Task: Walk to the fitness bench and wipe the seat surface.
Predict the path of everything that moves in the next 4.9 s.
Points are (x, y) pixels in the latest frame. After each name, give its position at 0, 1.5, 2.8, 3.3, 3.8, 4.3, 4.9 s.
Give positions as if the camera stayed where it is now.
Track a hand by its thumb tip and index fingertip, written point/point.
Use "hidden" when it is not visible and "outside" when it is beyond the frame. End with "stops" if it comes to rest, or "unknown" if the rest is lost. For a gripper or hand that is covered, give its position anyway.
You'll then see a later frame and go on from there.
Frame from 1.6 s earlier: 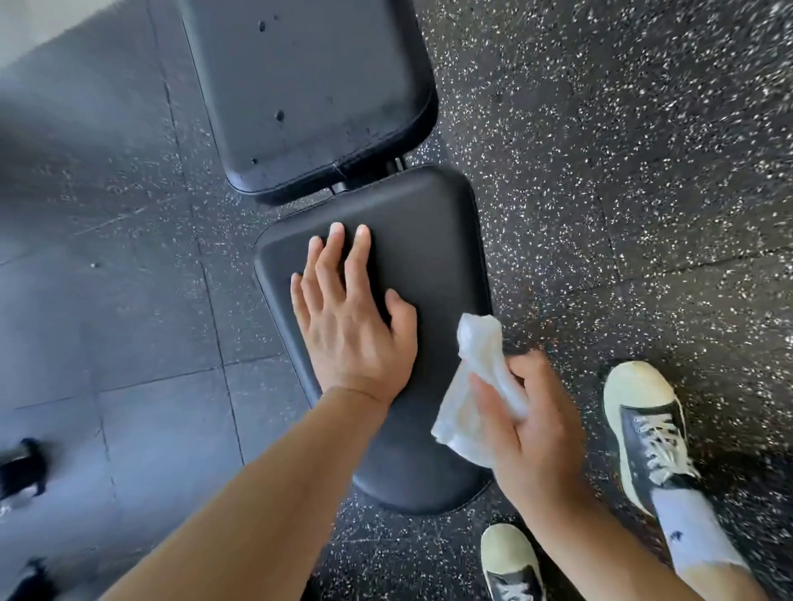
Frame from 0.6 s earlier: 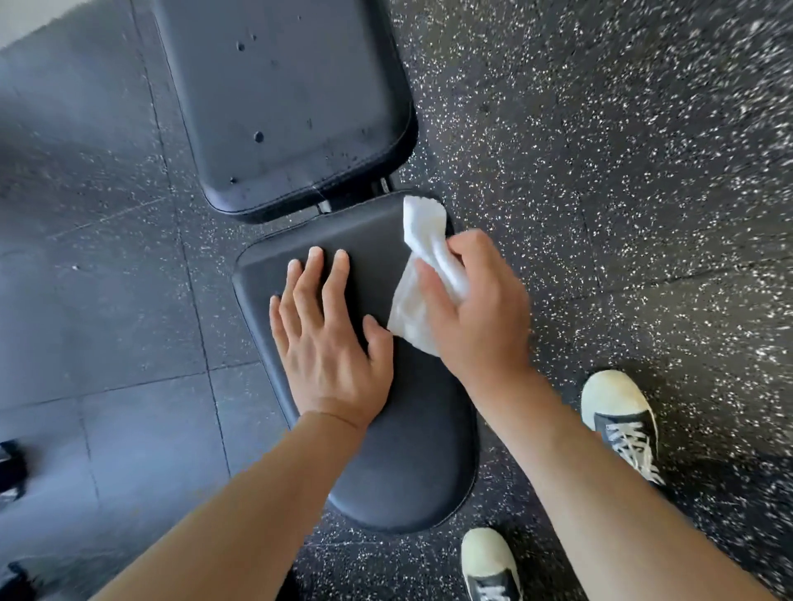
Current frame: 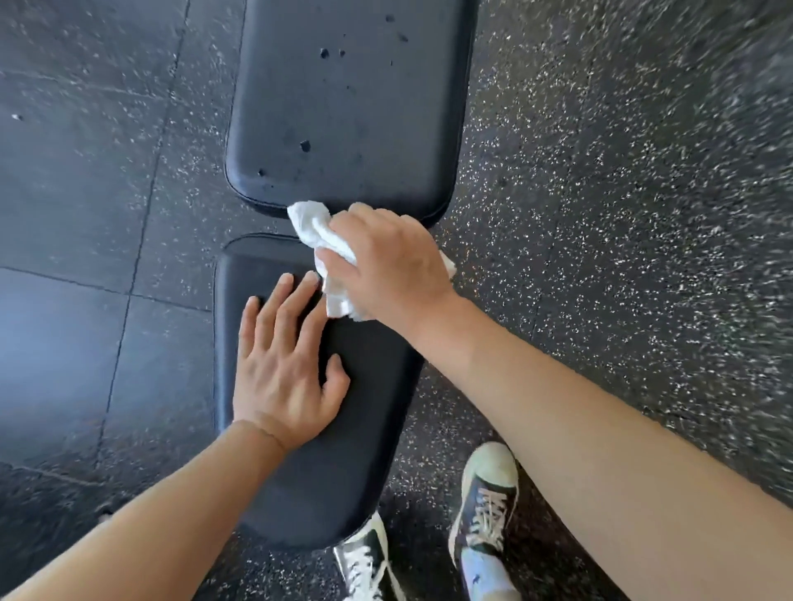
white cleaning cloth: (341, 258) (314, 231) (292, 119) (323, 182) (219, 152) (267, 71) (397, 136)
left hand: (332, 353)/(322, 292) (274, 269)/(227, 250) (270, 250)/(246, 241) stops
right hand: (329, 250)/(346, 240) (301, 223)/(317, 209) (277, 107)/(301, 100) (318, 161)/(320, 153) (207, 140)/(218, 130) (260, 60)/(279, 53) (388, 121)/(394, 111)

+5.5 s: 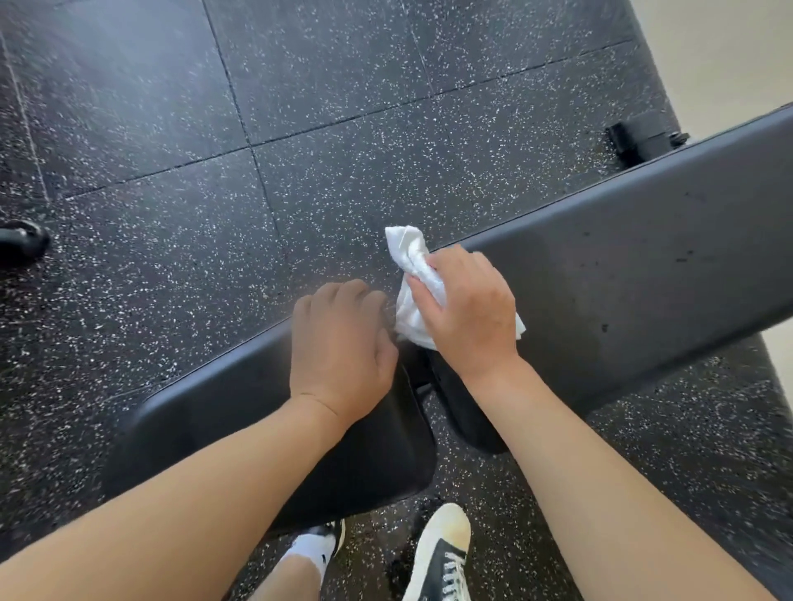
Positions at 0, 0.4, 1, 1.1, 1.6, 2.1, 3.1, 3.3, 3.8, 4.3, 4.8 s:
white cleaning cloth: (419, 283) (518, 367) (582, 375) (592, 369) (548, 265) (597, 244) (543, 276) (589, 363) (538, 200) (556, 269) (585, 365)
left hand: (378, 332)/(372, 301) (380, 338)/(381, 284) (472, 250)/(459, 235) stops
right hand: (420, 274)/(438, 276) (525, 351)/(538, 350) (594, 361)/(601, 359) (604, 353)/(611, 355) (561, 257)/(564, 249) (606, 231)/(617, 238) (553, 264)/(555, 266) (590, 350)/(605, 348) (544, 187)/(557, 192) (558, 245)/(581, 271) (586, 342)/(601, 365)

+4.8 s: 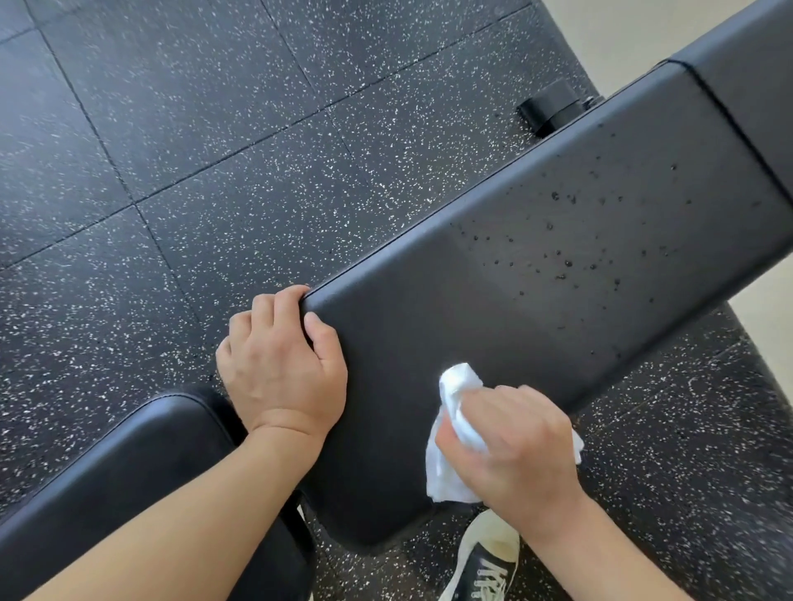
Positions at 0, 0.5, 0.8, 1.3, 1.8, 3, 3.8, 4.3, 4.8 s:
white cleaning cloth: (460, 430) (406, 291) (444, 435) (561, 388) (558, 352) (575, 367) (534, 327) (460, 193) (566, 348)
left hand: (308, 317)/(299, 297) (308, 316)/(300, 296) (307, 316)/(297, 296) (390, 282)/(371, 249) (406, 243)/(389, 244) (410, 247)/(389, 243) (413, 248)/(392, 246) (414, 247)/(389, 242) (412, 244)/(388, 241)
right hand: (460, 399)/(477, 429) (410, 285)/(428, 292) (455, 402)/(464, 421) (563, 370)/(603, 401) (563, 336)/(578, 351) (585, 344)/(592, 349) (544, 302)/(548, 310) (468, 176)/(482, 180) (569, 319)/(575, 324)

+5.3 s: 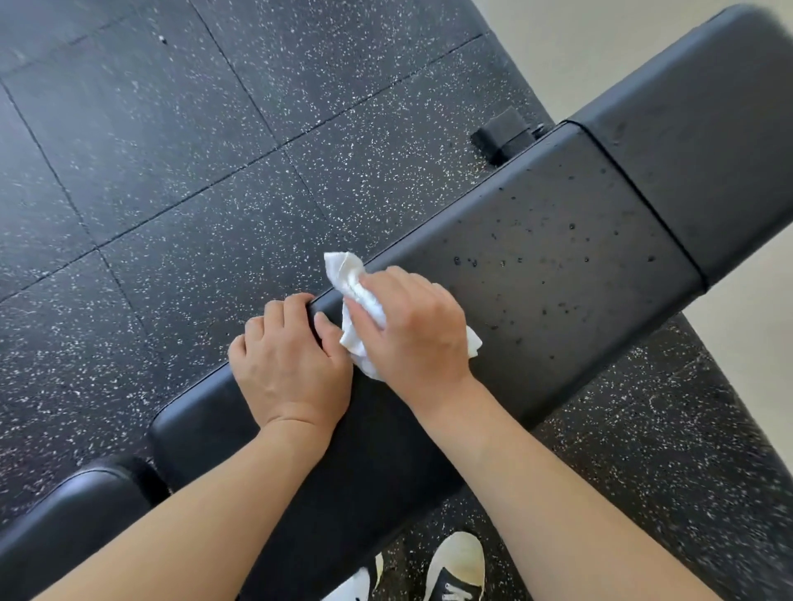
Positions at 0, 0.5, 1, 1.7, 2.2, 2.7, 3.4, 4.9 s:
white cleaning cloth: (359, 307) (402, 316) (538, 343) (560, 338) (441, 256) (374, 337) (371, 351) (459, 402)
left hand: (317, 320)/(308, 311) (316, 319)/(307, 309) (316, 317)/(304, 307) (316, 316)/(301, 306) (317, 316)/(304, 306) (314, 317)/(304, 308) (313, 318)/(304, 307) (318, 327)/(302, 290)
right hand: (359, 292)/(375, 298) (406, 286)/(428, 304) (557, 317)/(569, 344) (579, 307)/(586, 336) (434, 238)/(458, 242) (369, 320)/(383, 317) (370, 324)/(390, 334) (454, 373)/(478, 389)

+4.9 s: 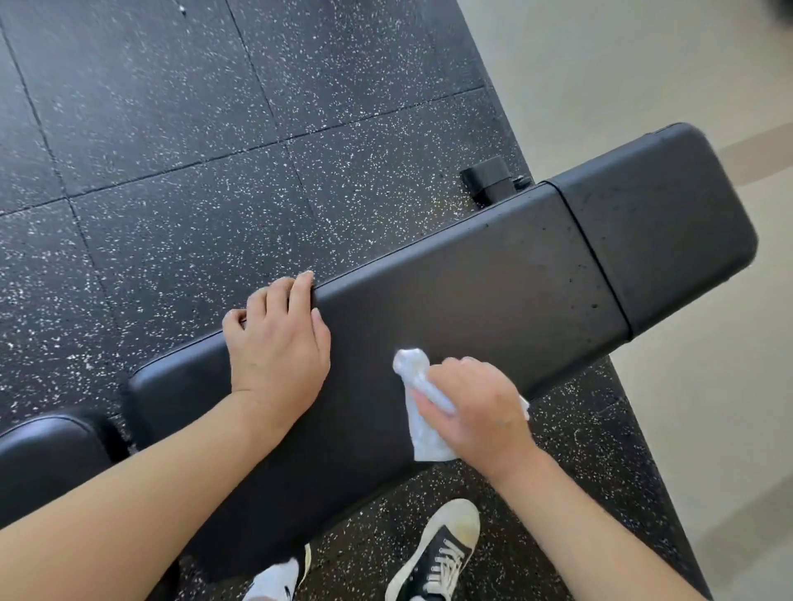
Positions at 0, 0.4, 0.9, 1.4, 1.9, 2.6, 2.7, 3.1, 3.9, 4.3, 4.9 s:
white cleaning cloth: (425, 399) (382, 247) (503, 313) (446, 412) (406, 428) (455, 386) (479, 381) (564, 274) (599, 305) (491, 194) (510, 199)
left hand: (310, 314)/(299, 279) (316, 331)/(312, 281) (323, 340)/(331, 287) (359, 330)/(362, 275) (421, 257)/(406, 234) (416, 250)/(402, 241) (418, 250)/(403, 243) stops
right hand: (424, 374)/(443, 390) (386, 214)/(399, 219) (513, 302)/(517, 304) (447, 388)/(462, 393) (414, 406)/(418, 408) (460, 351)/(462, 371) (490, 344)/(485, 352) (569, 264)/(582, 276) (619, 288)/(615, 309) (503, 165)/(501, 164) (519, 181)/(524, 183)

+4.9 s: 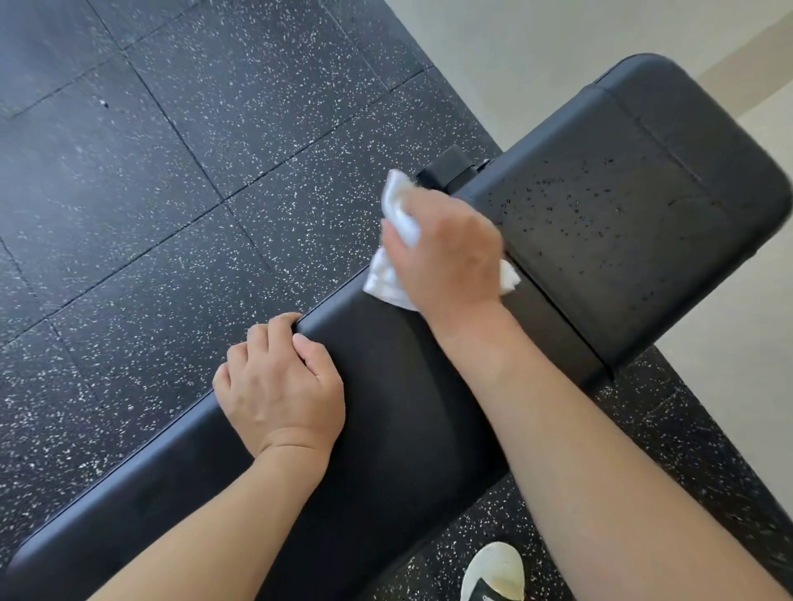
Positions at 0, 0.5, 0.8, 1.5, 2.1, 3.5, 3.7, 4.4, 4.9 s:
white cleaning cloth: (396, 242) (438, 234) (303, 295) (319, 290) (150, 439) (206, 407) (363, 273) (389, 246) (418, 436)
left hand: (296, 341)/(294, 326) (296, 341)/(294, 326) (294, 340)/(292, 336) (295, 340)/(295, 334) (103, 504)/(120, 475) (72, 505)/(109, 491) (167, 416)/(203, 422) (358, 315)/(337, 292) (352, 452)/(383, 374)
right hand: (401, 217)/(409, 217) (443, 220)/(461, 229) (299, 277)/(310, 276) (313, 278)/(339, 278) (137, 412)/(177, 413) (178, 376)/(219, 380) (337, 242)/(374, 259) (384, 218)/(403, 229) (428, 426)/(444, 432)

